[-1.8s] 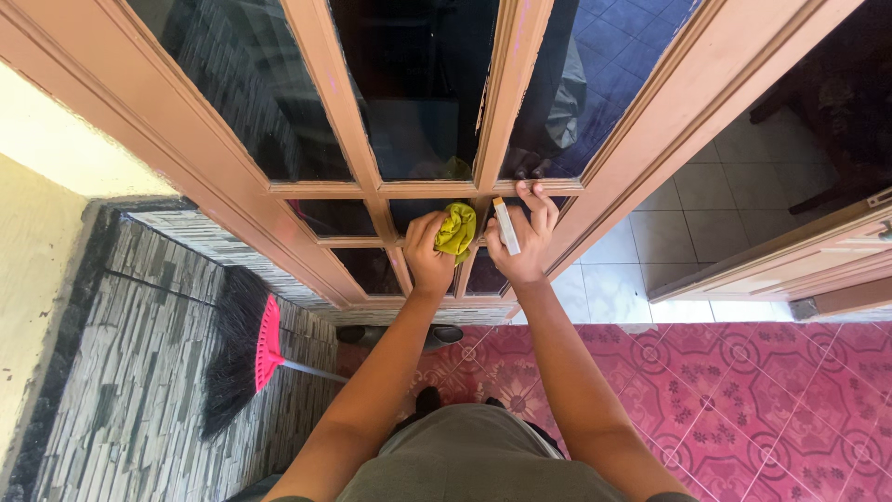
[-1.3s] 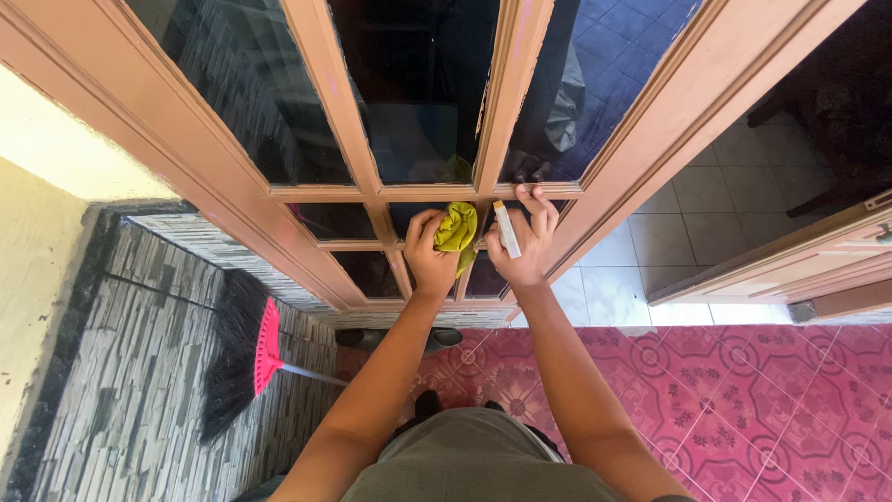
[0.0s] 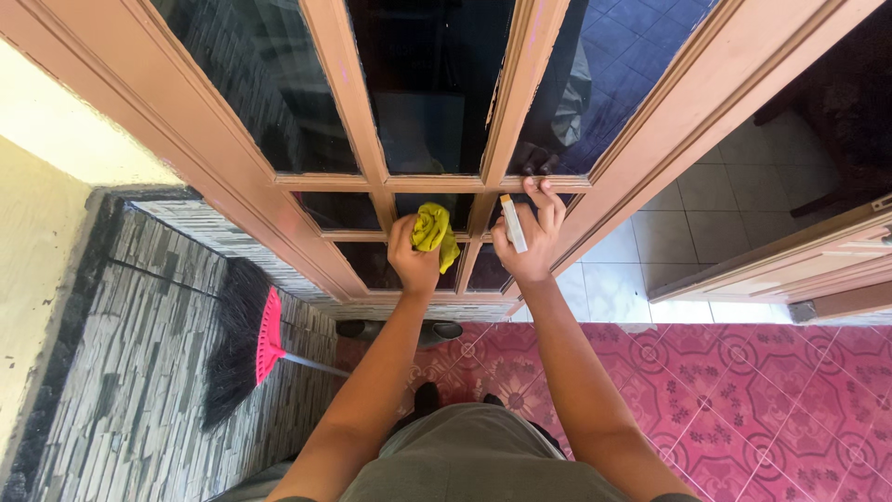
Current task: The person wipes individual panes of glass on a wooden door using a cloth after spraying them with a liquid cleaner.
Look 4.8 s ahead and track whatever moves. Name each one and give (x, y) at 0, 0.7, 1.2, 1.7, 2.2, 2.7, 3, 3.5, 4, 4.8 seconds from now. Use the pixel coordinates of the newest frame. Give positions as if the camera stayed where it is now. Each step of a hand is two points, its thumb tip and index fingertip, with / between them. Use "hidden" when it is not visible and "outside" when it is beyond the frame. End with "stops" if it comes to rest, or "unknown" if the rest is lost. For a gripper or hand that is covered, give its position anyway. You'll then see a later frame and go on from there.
yellow cloth: (433, 231) (409, 238) (406, 229) (428, 225) (440, 230) (461, 238) (464, 237) (442, 232) (445, 248) (438, 253)
left hand: (436, 230)/(419, 216) (414, 233)/(397, 231) (412, 224)/(393, 221) (432, 220)/(415, 215) (440, 230)/(429, 220) (466, 240)/(451, 228) (465, 242)/(458, 227) (440, 237)/(439, 221) (470, 244)/(467, 232) (477, 241)/(472, 235)

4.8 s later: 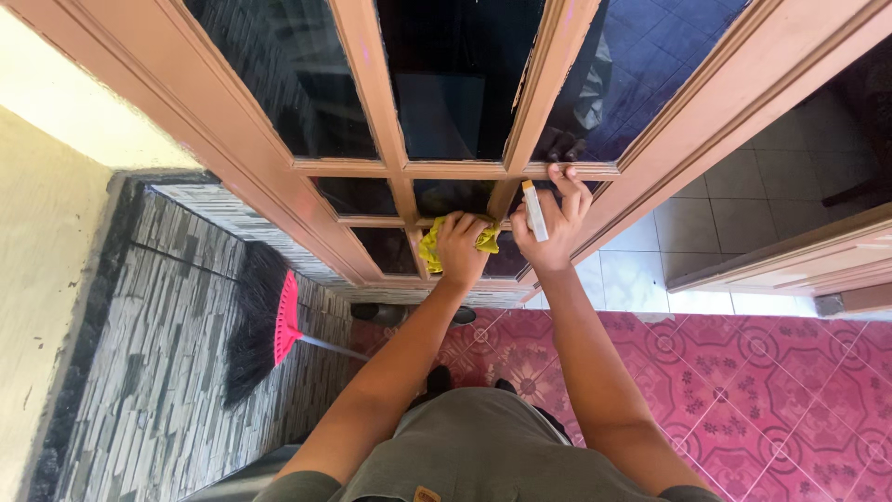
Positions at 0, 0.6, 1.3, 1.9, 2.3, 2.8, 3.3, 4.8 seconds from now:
yellow cloth: (454, 241) (427, 240) (463, 253) (483, 278) (488, 283) (496, 289) (486, 266) (491, 306)
spray bottle with white trigger head: (535, 213) (534, 214) (535, 218) (520, 228) (517, 229) (511, 232) (479, 213) (452, 284)
left hand: (494, 230)/(489, 224) (449, 229)/(449, 220) (464, 241)/(451, 224) (486, 263)/(501, 234) (495, 277)/(504, 251) (506, 280)/(508, 254) (489, 251)/(479, 239) (473, 302)/(460, 262)
right hand: (527, 207)/(528, 199) (527, 208)/(528, 197) (527, 211)/(528, 200) (497, 227)/(507, 219) (485, 240)/(508, 210) (490, 247)/(502, 211) (476, 268)/(495, 221) (491, 301)/(492, 285)

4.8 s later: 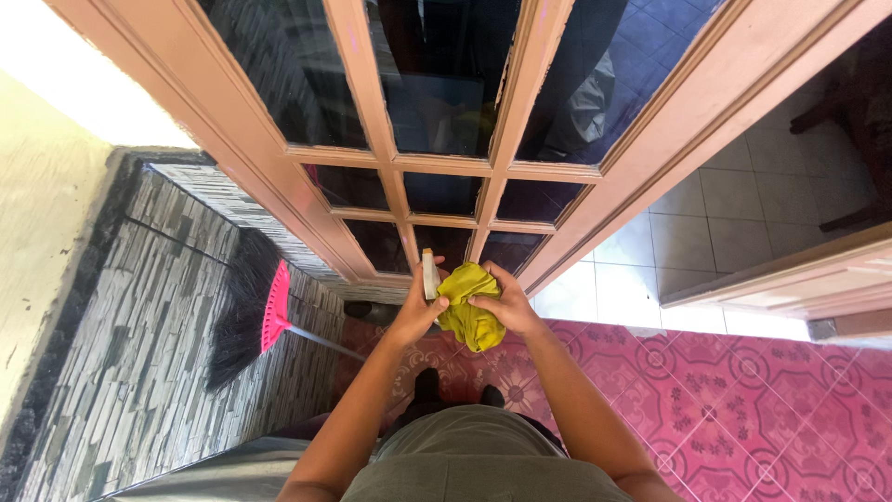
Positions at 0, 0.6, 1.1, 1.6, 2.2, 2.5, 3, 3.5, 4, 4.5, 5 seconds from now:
yellow cloth: (470, 305) (453, 296) (460, 283) (505, 267) (541, 254) (607, 191) (550, 187) (527, 184) (529, 167) (540, 160) (582, 143)
spray bottle with white trigger head: (431, 280) (418, 291) (429, 271) (430, 263) (468, 207) (451, 202) (435, 197) stops
left hand: (449, 298)/(442, 259) (440, 289)/(438, 272) (451, 268)/(450, 257) (453, 257)/(453, 256) (500, 203)/(495, 194) (477, 204)/(478, 194) (458, 197)/(458, 194) (458, 197)/(462, 180) stops
right hand: (470, 300)/(473, 284) (450, 298)/(451, 275) (458, 278)/(476, 247) (505, 264)/(527, 237) (541, 246)/(562, 227) (587, 189)/(638, 175) (535, 211)/(559, 179) (518, 212)/(534, 176) (514, 198)/(538, 163) (526, 186)/(553, 155) (555, 168)/(596, 135)

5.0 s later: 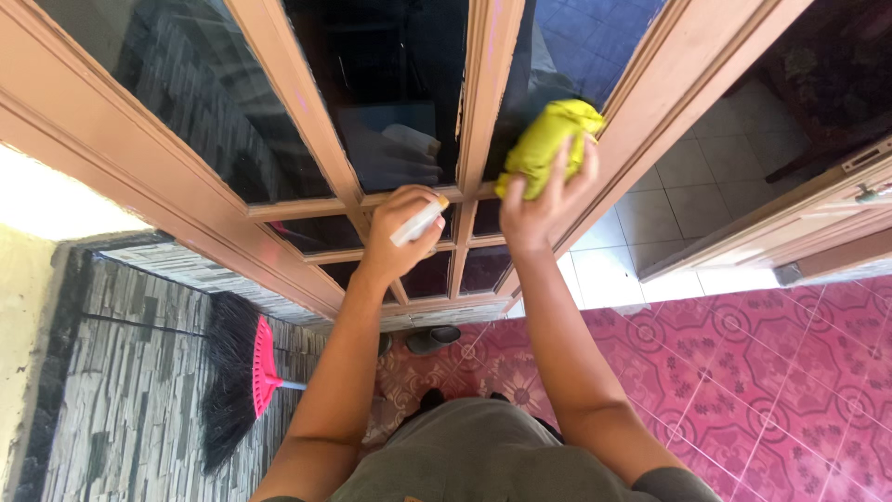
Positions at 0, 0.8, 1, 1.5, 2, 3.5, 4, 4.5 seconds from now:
yellow cloth: (551, 145) (509, 169) (545, 184) (520, 179) (520, 172) (508, 167) (512, 170) (512, 160)
spray bottle with white trigger head: (418, 223) (422, 224) (422, 224) (421, 225) (423, 225) (442, 229) stops
left hand: (442, 221)/(441, 209) (444, 222)/(442, 212) (445, 221)/(442, 213) (445, 220)/(442, 211) (446, 220)/(444, 212) (461, 230)/(461, 215) stops
right hand: (528, 173)/(564, 135) (486, 201)/(514, 164) (519, 204)/(551, 174) (499, 197)/(528, 163) (496, 192)/(517, 159) (491, 195)/(509, 157) (499, 195)/(521, 157) (501, 190)/(523, 147)

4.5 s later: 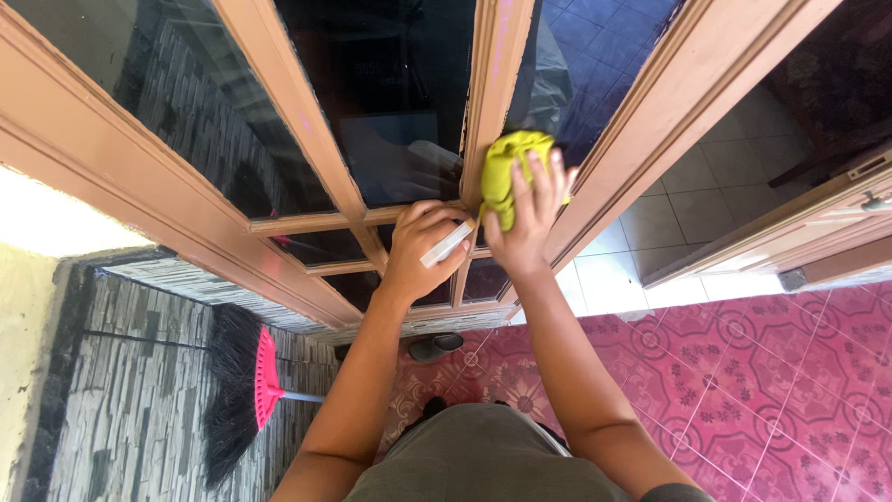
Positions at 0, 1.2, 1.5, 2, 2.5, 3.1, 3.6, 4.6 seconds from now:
yellow cloth: (517, 173) (535, 194) (530, 200) (525, 202) (527, 205) (523, 208) (513, 225) (566, 173)
right hand: (505, 203)/(528, 161) (516, 215)/(538, 180) (520, 213)/(566, 166) (514, 210)/(566, 146) (521, 213)/(574, 159) (514, 218)/(536, 162) (502, 235)/(527, 200) (554, 184)/(603, 158)

